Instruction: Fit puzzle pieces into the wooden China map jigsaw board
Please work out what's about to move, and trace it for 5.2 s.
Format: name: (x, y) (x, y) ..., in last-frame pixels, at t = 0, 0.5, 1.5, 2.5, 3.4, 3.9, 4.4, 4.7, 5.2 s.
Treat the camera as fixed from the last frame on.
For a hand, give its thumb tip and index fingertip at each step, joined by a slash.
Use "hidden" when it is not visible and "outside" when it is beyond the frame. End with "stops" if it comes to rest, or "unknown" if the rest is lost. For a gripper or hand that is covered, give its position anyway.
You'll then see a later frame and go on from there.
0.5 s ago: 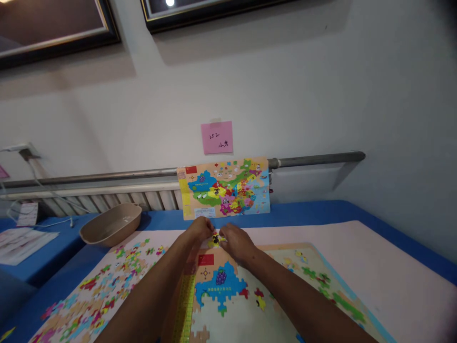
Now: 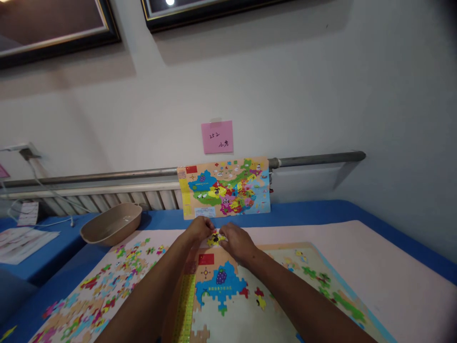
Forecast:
yellow puzzle section with black figure: (216, 238) (216, 233) (232, 257) (253, 340) (254, 335) stops
small yellow and red puzzle piece: (261, 299) (261, 299) (261, 299) (261, 299) (260, 300) (261, 312) (262, 317) (264, 319) (260, 321)
left hand: (217, 228)/(214, 228) (217, 222)/(215, 223) (232, 240)/(227, 243) (236, 314)/(248, 320) outside outside outside outside outside
right hand: (222, 240)/(221, 237) (224, 232)/(217, 226) (242, 261)/(235, 253) (280, 338)/(274, 341) (263, 299)/(259, 296) (262, 313)/(258, 309) (270, 321)/(263, 314) (272, 323)/(266, 316) (269, 329)/(262, 319)

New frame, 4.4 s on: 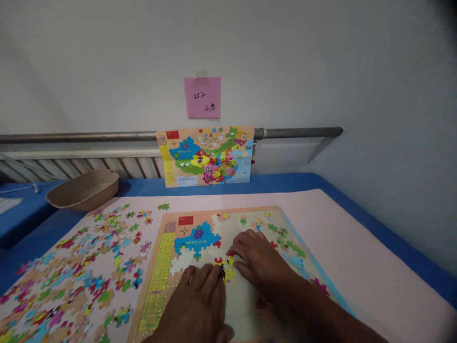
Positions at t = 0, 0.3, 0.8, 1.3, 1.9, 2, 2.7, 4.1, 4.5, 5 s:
yellow puzzle section with black figure: (222, 272) (222, 272) (223, 271) (222, 271) (222, 270) (223, 270) (222, 270) (222, 259) stops
left hand: (233, 330)/(223, 281) (233, 330)/(222, 281) (232, 333)/(223, 281) (233, 333)/(223, 280) (232, 331)/(224, 279) (233, 331)/(224, 279) (234, 333)/(224, 280) (233, 310)/(225, 268) (233, 308)/(226, 268) (229, 300)/(225, 263)
right hand: (236, 262)/(231, 258) (238, 263)/(233, 258) (235, 266)/(230, 260) (238, 265)/(228, 262) (253, 278)/(231, 274) (251, 278)/(229, 272) (241, 279)/(228, 275) (229, 269)/(228, 254) stops

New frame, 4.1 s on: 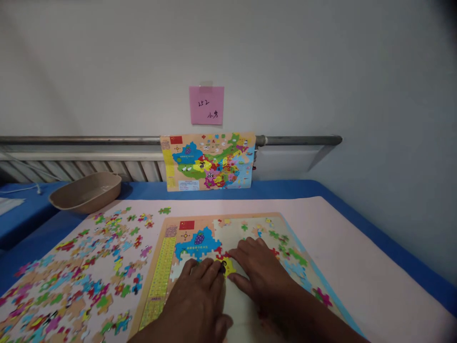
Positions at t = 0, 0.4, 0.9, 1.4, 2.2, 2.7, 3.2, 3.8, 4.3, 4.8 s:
left hand: (233, 319)/(225, 275) (234, 317)/(226, 275) (230, 308)/(226, 270) (210, 258)/(219, 251) (215, 260)/(221, 255) (219, 247)/(218, 256) (214, 247)/(220, 250) stops
right hand: (230, 277)/(229, 260) (231, 275)/(229, 258) (231, 275)/(229, 258) (231, 309)/(220, 270) (236, 326)/(220, 267) (226, 320)/(219, 266) (224, 275)/(222, 270) (225, 268)/(222, 266) stops

